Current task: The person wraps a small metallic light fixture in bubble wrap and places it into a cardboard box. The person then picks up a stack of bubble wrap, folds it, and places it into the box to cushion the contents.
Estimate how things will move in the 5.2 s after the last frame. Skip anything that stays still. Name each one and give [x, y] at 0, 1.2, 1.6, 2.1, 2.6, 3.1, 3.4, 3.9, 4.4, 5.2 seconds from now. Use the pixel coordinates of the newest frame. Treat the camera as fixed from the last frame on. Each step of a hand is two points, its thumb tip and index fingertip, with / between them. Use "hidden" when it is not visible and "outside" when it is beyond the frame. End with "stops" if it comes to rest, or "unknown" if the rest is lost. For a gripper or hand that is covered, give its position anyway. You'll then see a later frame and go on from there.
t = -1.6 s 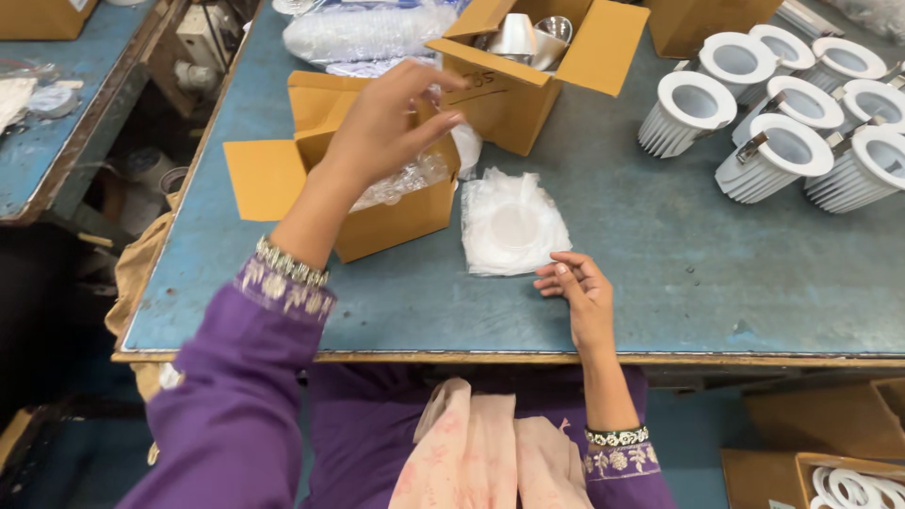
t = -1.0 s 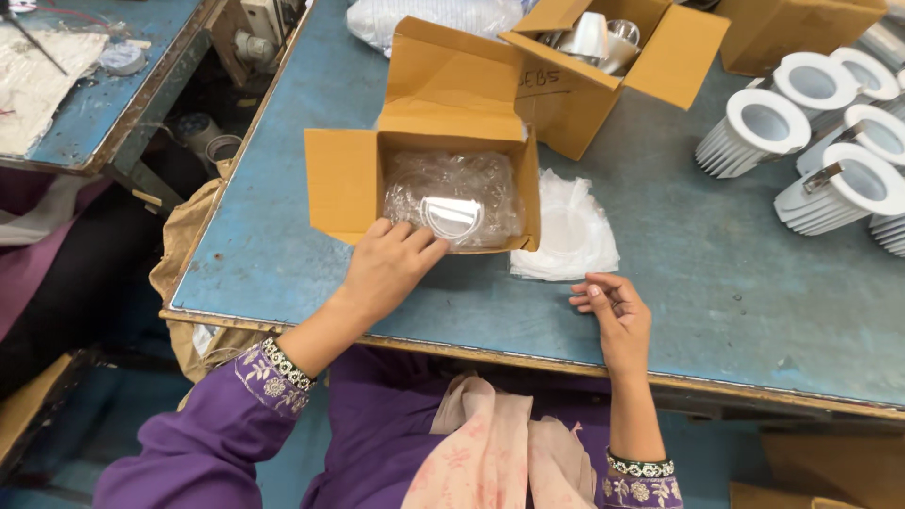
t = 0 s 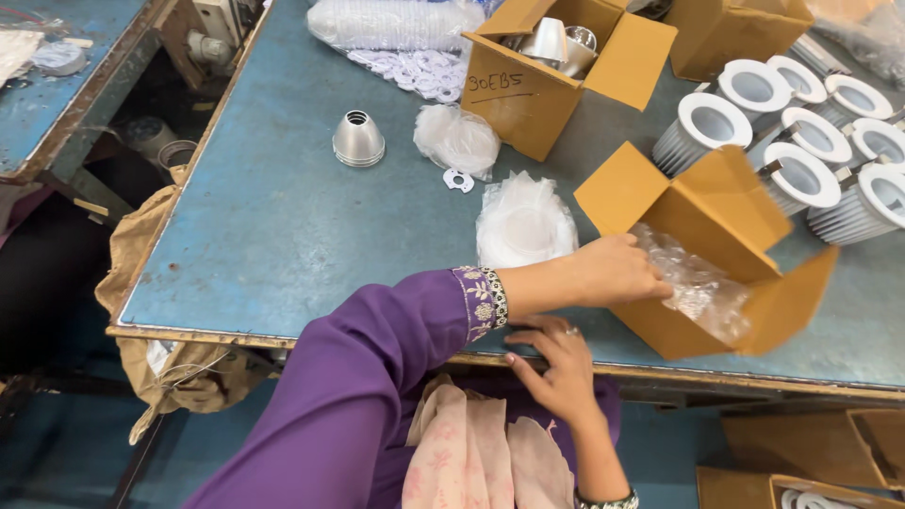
open cardboard box lined with bubble wrap: [700, 269] [673, 249] stops
translucent white plastic wrap bundle: [455, 139] [445, 132] [486, 156] [547, 235] [532, 222] [515, 223] [519, 252] [521, 259] [532, 256] [501, 262]
left hand: [643, 291]/[662, 290] [423, 121]/[412, 125] [451, 133]/[451, 131] [530, 275]/[529, 197] [505, 279]/[525, 216] [497, 255]/[512, 227] [487, 216]/[523, 235] [489, 221]/[526, 238] [512, 255]/[521, 224] [483, 250]/[502, 211]
right hand: [510, 355]/[513, 339] [497, 352]/[504, 343] [536, 299]/[522, 279] [572, 269]/[545, 235] [544, 278]/[550, 233] [523, 269]/[545, 241] [556, 266]/[576, 215] [572, 262]/[575, 252] [583, 250]/[588, 255] [543, 288]/[565, 244]

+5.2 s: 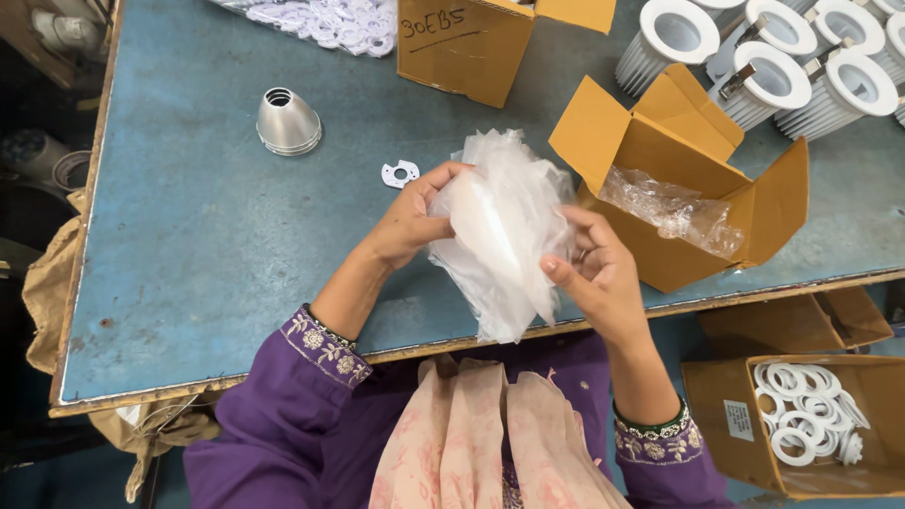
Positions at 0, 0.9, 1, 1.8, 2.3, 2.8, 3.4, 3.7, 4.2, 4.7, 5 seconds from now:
translucent white plastic wrap bundle: [501, 247] [501, 269] [504, 261] [507, 258] [506, 260] [501, 260] [533, 244] [520, 278] [509, 270] [517, 253] [517, 248]
left hand: [474, 231]/[486, 181] [491, 246]/[494, 212] [489, 242]/[492, 208] [484, 242]/[488, 208] [477, 244]/[485, 205] [479, 237]/[489, 205] [485, 251]/[489, 215] [493, 254]/[492, 237] [492, 259]/[483, 231] [488, 243]/[496, 191] [494, 240]/[496, 194]
right hand: [546, 262]/[559, 207] [566, 238]/[541, 229] [573, 247]/[540, 235] [574, 273]/[561, 279] [602, 275]/[580, 267] [535, 284]/[560, 279] [625, 295]/[604, 253] [629, 266]/[581, 243] [564, 294]/[555, 286] [563, 294]/[573, 242] [566, 273]/[562, 237]

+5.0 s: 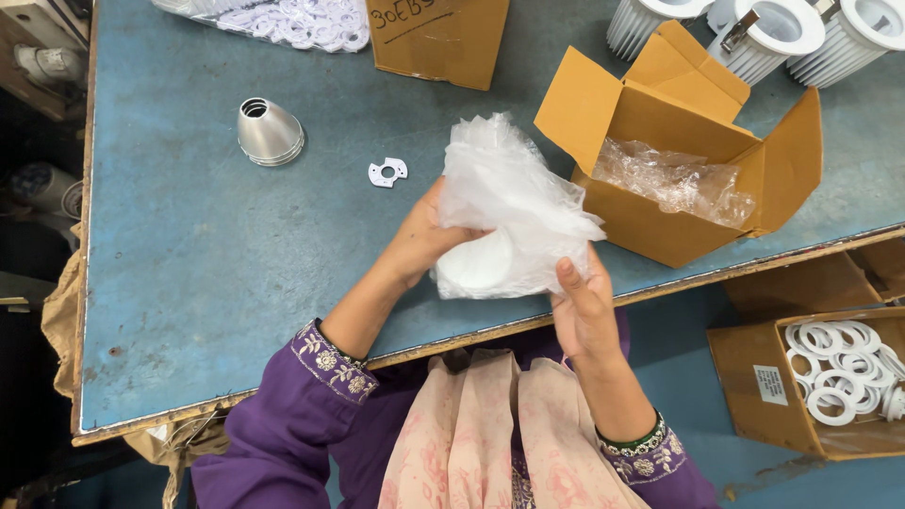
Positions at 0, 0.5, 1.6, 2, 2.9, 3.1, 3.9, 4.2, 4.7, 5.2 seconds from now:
translucent white plastic wrap bundle: [512, 238] [512, 215] [499, 248] [501, 243] [483, 225] [488, 229] [482, 220] [483, 217] [486, 232] [494, 258]
left hand: [487, 232]/[486, 184] [514, 266]/[457, 161] [490, 221]/[478, 219] [465, 202]/[447, 210] [456, 192]/[452, 187] [466, 205]/[464, 193] [474, 208]/[471, 171] [459, 189]/[467, 175] [461, 219]/[461, 196] [476, 253]/[477, 252]
right hand: [563, 259]/[558, 221] [557, 212]/[554, 214] [532, 214]/[532, 229] [568, 203]/[562, 217] [502, 221]/[517, 159] [495, 231]/[496, 175] [514, 197]/[505, 188] [533, 178]/[507, 193] [505, 219]/[497, 195] [527, 272]/[516, 252]

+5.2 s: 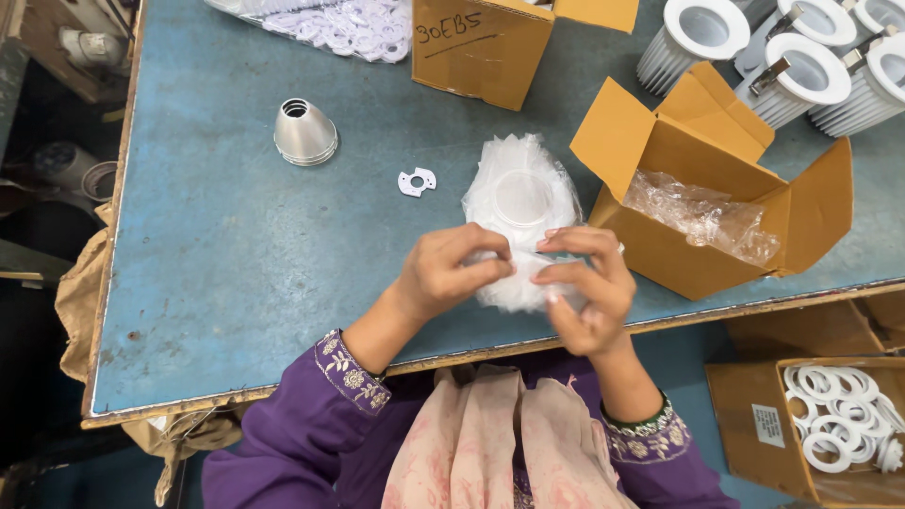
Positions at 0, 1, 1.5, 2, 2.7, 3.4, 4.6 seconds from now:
translucent white plastic wrap bundle: [520, 271] [524, 285] [533, 298] [532, 299] [535, 301] [523, 297] [552, 292]
left hand: [502, 265]/[504, 265] [507, 281]/[510, 273] [515, 286]/[516, 286] [518, 292]/[511, 290] [520, 307]/[509, 308] [515, 282]/[522, 276] [502, 287]/[523, 267]
right hand: [551, 288]/[543, 268] [537, 303]/[524, 306] [543, 282]/[543, 270] [541, 294]/[544, 278] [545, 303]/[550, 288] [545, 279]/[549, 262] [621, 194]/[631, 190]

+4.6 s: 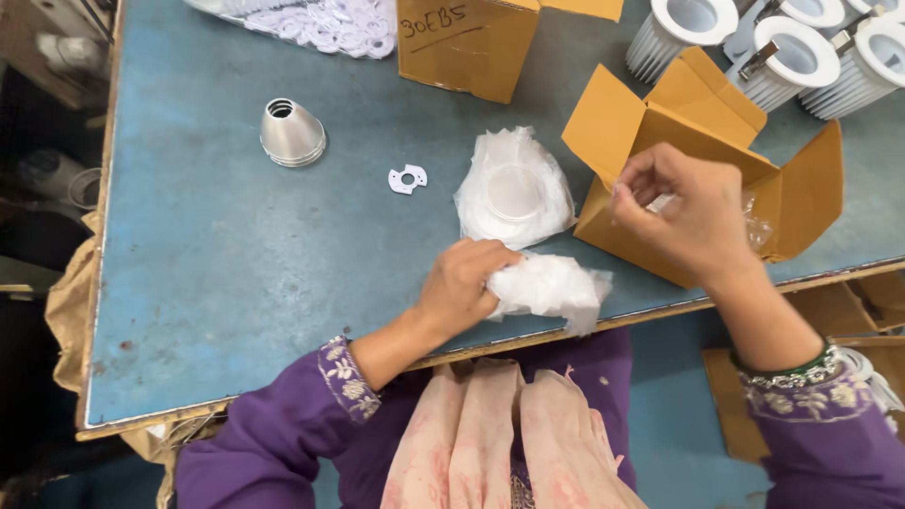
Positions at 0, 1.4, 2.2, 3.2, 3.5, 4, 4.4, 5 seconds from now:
translucent white plastic wrap bundle: [549, 288] [437, 218] [734, 122] [715, 200] [734, 203] [719, 184] [731, 174] [720, 182]
left hand: [499, 284]/[519, 264] [369, 193]/[385, 156] [680, 127]/[670, 33] [682, 235]/[698, 233] [689, 236]/[689, 237] [717, 143]/[735, 140] [735, 113]/[758, 108] [683, 148]/[705, 122]
right hand: [616, 190]/[627, 186] [526, 247]/[501, 214] [776, 154]/[809, 132] [762, 226]/[761, 210] [769, 233]/[758, 226] [747, 214]/[775, 186] [800, 159]/[806, 166] [788, 139]/[794, 145]

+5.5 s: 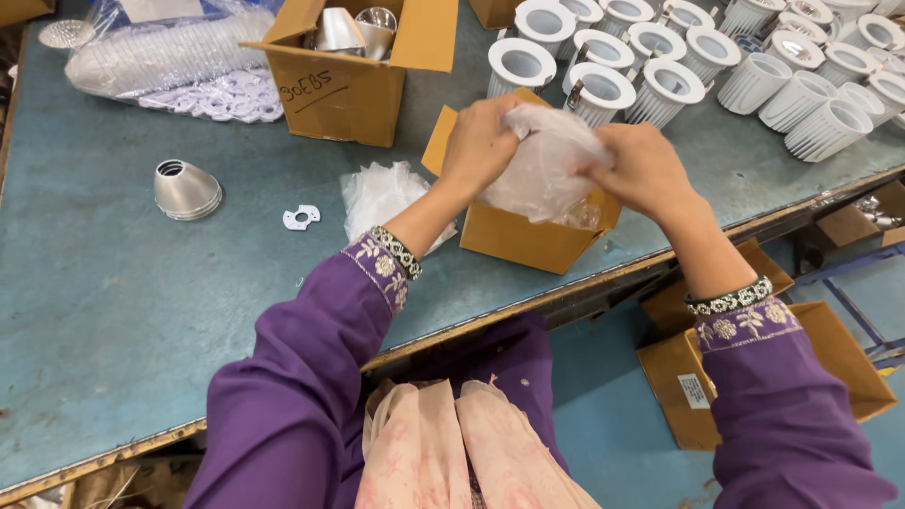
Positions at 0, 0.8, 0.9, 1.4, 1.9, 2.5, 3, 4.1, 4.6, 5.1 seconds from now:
translucent white plastic wrap bundle: [546, 164] [554, 144] [556, 147] [570, 137] [590, 118] [573, 137] [574, 130] [530, 172] [481, 237] [441, 289]
left hand: [522, 125]/[529, 111] [518, 125]/[517, 114] [522, 123]/[516, 114] [528, 106]/[529, 90] [539, 96]/[546, 76] [540, 98]/[549, 74] [516, 120]/[539, 113] [524, 146]/[532, 129] [497, 276]/[495, 267] [335, 290]/[319, 274]
right hand: [566, 168]/[586, 140] [590, 145]/[600, 130] [596, 141]/[601, 124] [620, 128]/[620, 112] [642, 113]/[646, 94] [598, 142]/[590, 119] [589, 111]/[582, 101] [544, 196]/[553, 156] [492, 260]/[450, 251] [464, 250]/[437, 271]

